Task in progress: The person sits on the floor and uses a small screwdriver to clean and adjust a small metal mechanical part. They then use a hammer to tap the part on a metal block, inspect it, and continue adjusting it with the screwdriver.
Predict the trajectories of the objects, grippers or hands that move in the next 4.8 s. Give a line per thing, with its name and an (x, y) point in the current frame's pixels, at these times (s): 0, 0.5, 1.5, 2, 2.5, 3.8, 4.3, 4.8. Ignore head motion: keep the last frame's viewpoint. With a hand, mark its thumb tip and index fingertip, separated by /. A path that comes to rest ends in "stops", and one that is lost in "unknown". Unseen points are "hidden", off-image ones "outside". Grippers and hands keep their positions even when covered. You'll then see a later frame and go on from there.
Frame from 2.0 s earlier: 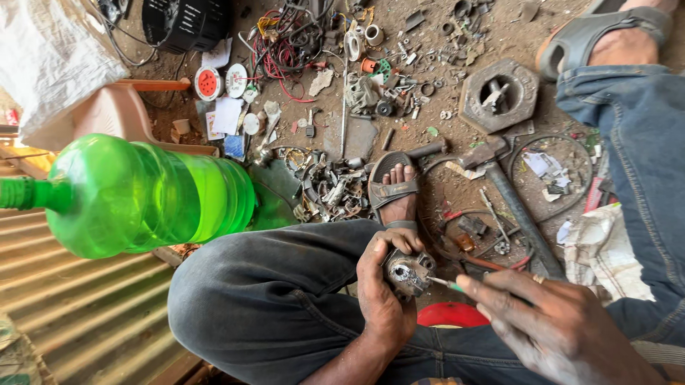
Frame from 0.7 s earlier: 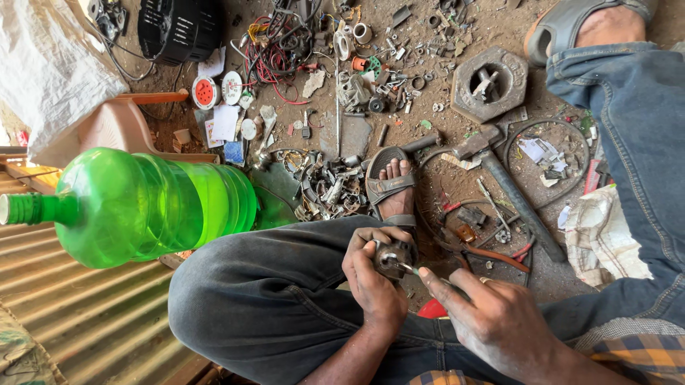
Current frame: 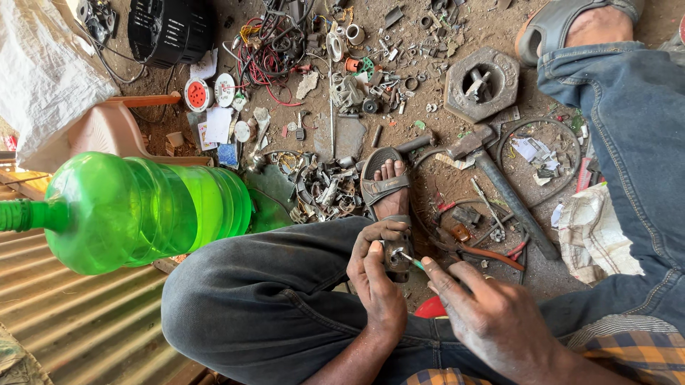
small metal mechanical part: (396, 255) (397, 259) (388, 260) (385, 260) (383, 262) (406, 275) (383, 261) (390, 272)
small teal-handled screwdriver: (425, 268) (426, 272) (421, 270) (416, 270) (421, 274) (446, 283) (413, 282) (428, 280)
left hand: (373, 244)/(396, 236) (374, 242)/(404, 245) (356, 243)/(392, 246) (352, 245)/(387, 244) (343, 237)/(386, 241) (396, 248)/(421, 271) (358, 243)/(390, 249) (369, 241)/(400, 259)
right hand: (451, 302)/(425, 259) (433, 290)/(427, 270) (430, 294)/(419, 267) (446, 300)/(419, 261) (438, 301)/(421, 270) (449, 295)/(433, 277) (425, 308)/(419, 285) (439, 291)/(428, 277)

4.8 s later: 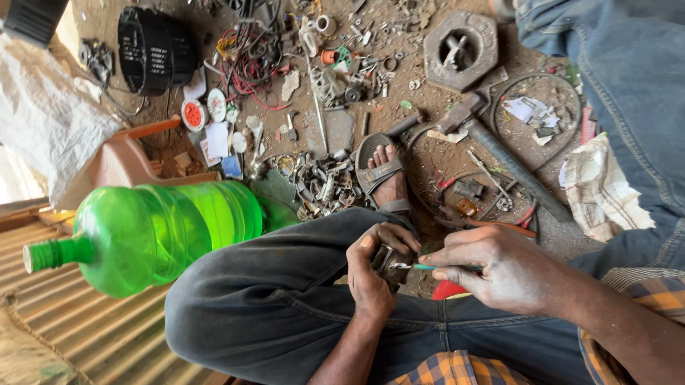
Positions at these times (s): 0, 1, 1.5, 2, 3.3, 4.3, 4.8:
small metal mechanical part: (391, 264) (376, 259) (377, 250) (379, 249) (380, 252) (369, 247) (384, 258)
small teal-handled screwdriver: (430, 267) (418, 262) (415, 254) (415, 254) (415, 250) (404, 252) (418, 256)
left hand: (365, 236)/(399, 250) (336, 245)/(370, 246) (338, 236)/(372, 232) (340, 236)/(374, 230) (346, 241)/(382, 235) (330, 237)/(367, 229) (362, 251)/(384, 236)
right hand: (442, 277)/(430, 265) (434, 285)/(416, 256) (445, 286)/(420, 251) (439, 287)/(420, 255) (423, 265)/(403, 244) (412, 266)/(396, 245) (422, 258)/(407, 252)

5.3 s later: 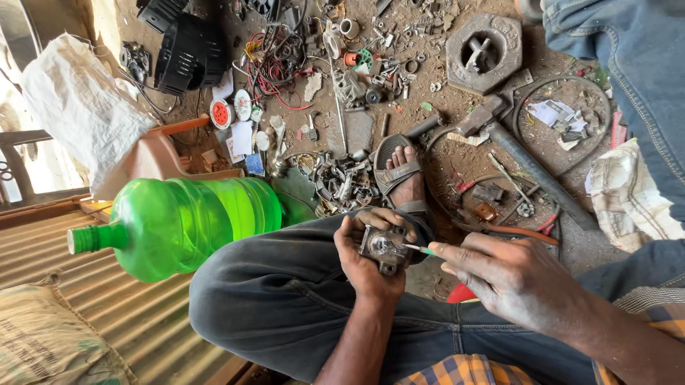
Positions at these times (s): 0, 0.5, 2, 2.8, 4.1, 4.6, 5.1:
small teal-handled screwdriver: (430, 251) (433, 264) (424, 262) (426, 262) (418, 258) stops
left hand: (346, 219)/(380, 229) (351, 223)/(398, 238) (334, 246)/(380, 241) (350, 249)/(390, 243) (353, 241)/(389, 241) (352, 247)/(389, 237) (343, 237)/(382, 235)
right hand: (450, 279)/(431, 247) (459, 290)/(427, 260) (449, 284)/(427, 256) (429, 268)/(425, 257) (424, 276)/(415, 260) (422, 271)/(410, 258) (421, 270)/(406, 259)

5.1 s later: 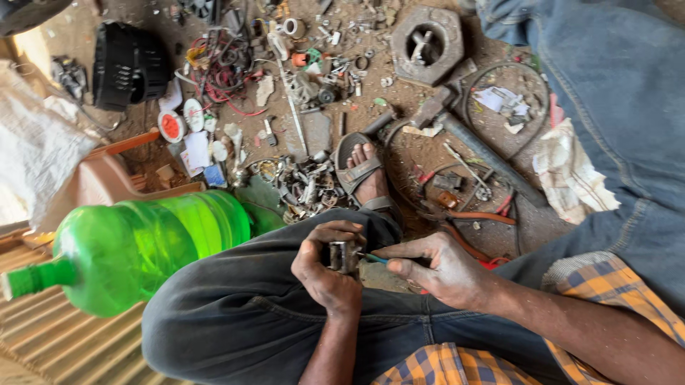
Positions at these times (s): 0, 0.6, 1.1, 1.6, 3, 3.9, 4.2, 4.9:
small metal mechanical part: (344, 258) (349, 253) (347, 253) (355, 254) (355, 255) (365, 247) stops
small teal-handled screwdriver: (383, 260) (386, 257) (387, 255) (391, 253) (391, 269) (392, 249) (392, 252) (397, 248)
left hand: (306, 244)/(347, 237) (307, 243)/(343, 238) (312, 241)/(343, 238) (321, 242)/(365, 235) (318, 239)/(355, 238) (330, 227)/(365, 227) (341, 229)/(372, 230) (343, 235)/(372, 237)
right hand: (389, 267)/(375, 257) (387, 271)/(374, 249) (397, 271)/(381, 253) (404, 277)/(389, 252) (413, 287)/(389, 263) (416, 278)/(390, 244) (415, 274)/(392, 246) (407, 264)/(386, 245)

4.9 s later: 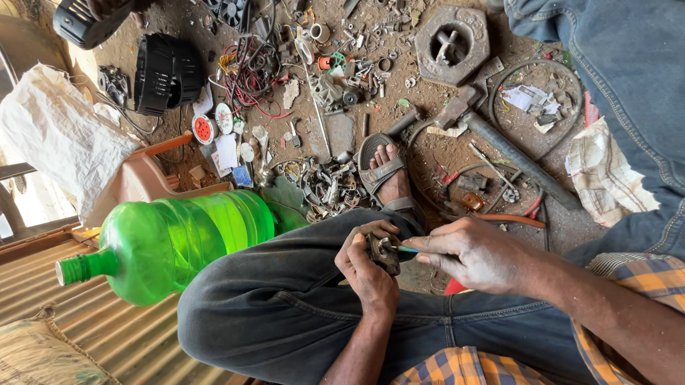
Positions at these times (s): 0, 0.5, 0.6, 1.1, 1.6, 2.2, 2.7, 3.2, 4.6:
small metal mechanical part: (383, 252) (380, 253) (378, 249) (394, 248) (384, 244) (378, 246) (389, 248) (395, 247) (412, 243)
small teal-handled screwdriver: (412, 250) (414, 247) (416, 244) (441, 223) (437, 227) (427, 248) (426, 247) (429, 250) (450, 236)
left hand: (358, 237)/(387, 239) (352, 236)/(383, 232) (387, 239)/(386, 226) (424, 249)/(395, 221) (397, 257)/(387, 222) (344, 234)/(377, 216) (360, 240)/(393, 221) (366, 230)/(400, 216) (394, 262)/(409, 210)
right hand: (422, 266)/(401, 247) (421, 264)/(405, 246) (429, 260)/(411, 236) (447, 240)/(442, 219) (444, 247)/(435, 222) (432, 266)/(419, 239) (429, 269)/(415, 237) (431, 273)/(413, 237) (442, 257)/(433, 228)

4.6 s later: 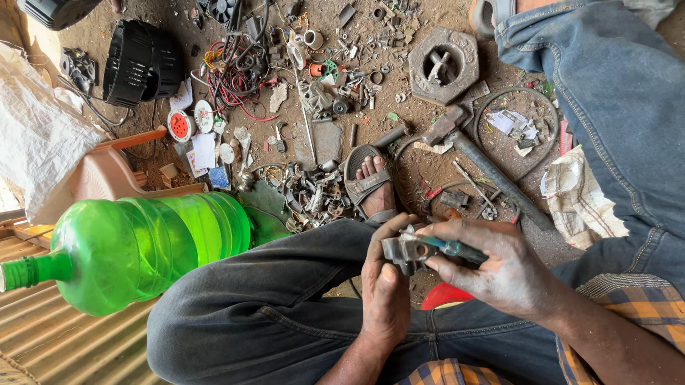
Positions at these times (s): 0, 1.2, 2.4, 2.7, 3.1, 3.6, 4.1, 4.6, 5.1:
small metal mechanical part: (406, 251) (411, 254) (353, 276) (354, 277) (357, 273) (345, 270) (347, 272) (362, 271) (363, 270)
small teal-handled screwdriver: (442, 246) (441, 233) (400, 281) (401, 280) (392, 281) (388, 279) (387, 278) (393, 276) (394, 278)
left hand: (389, 270)/(402, 218) (423, 281)/(377, 216) (319, 273)/(350, 249) (323, 276)/(356, 258) (328, 264)/(359, 253) (316, 261)/(345, 252) (319, 262)/(347, 253) (347, 256)/(363, 250) (345, 254)/(361, 251)
right hand: (433, 266)/(425, 237) (431, 265)/(427, 229) (443, 312)/(411, 279) (440, 315)/(412, 285) (417, 312)/(397, 281) (398, 295)/(385, 273) (396, 289)/(384, 274) (391, 283)/(396, 284) (390, 281)/(399, 294)

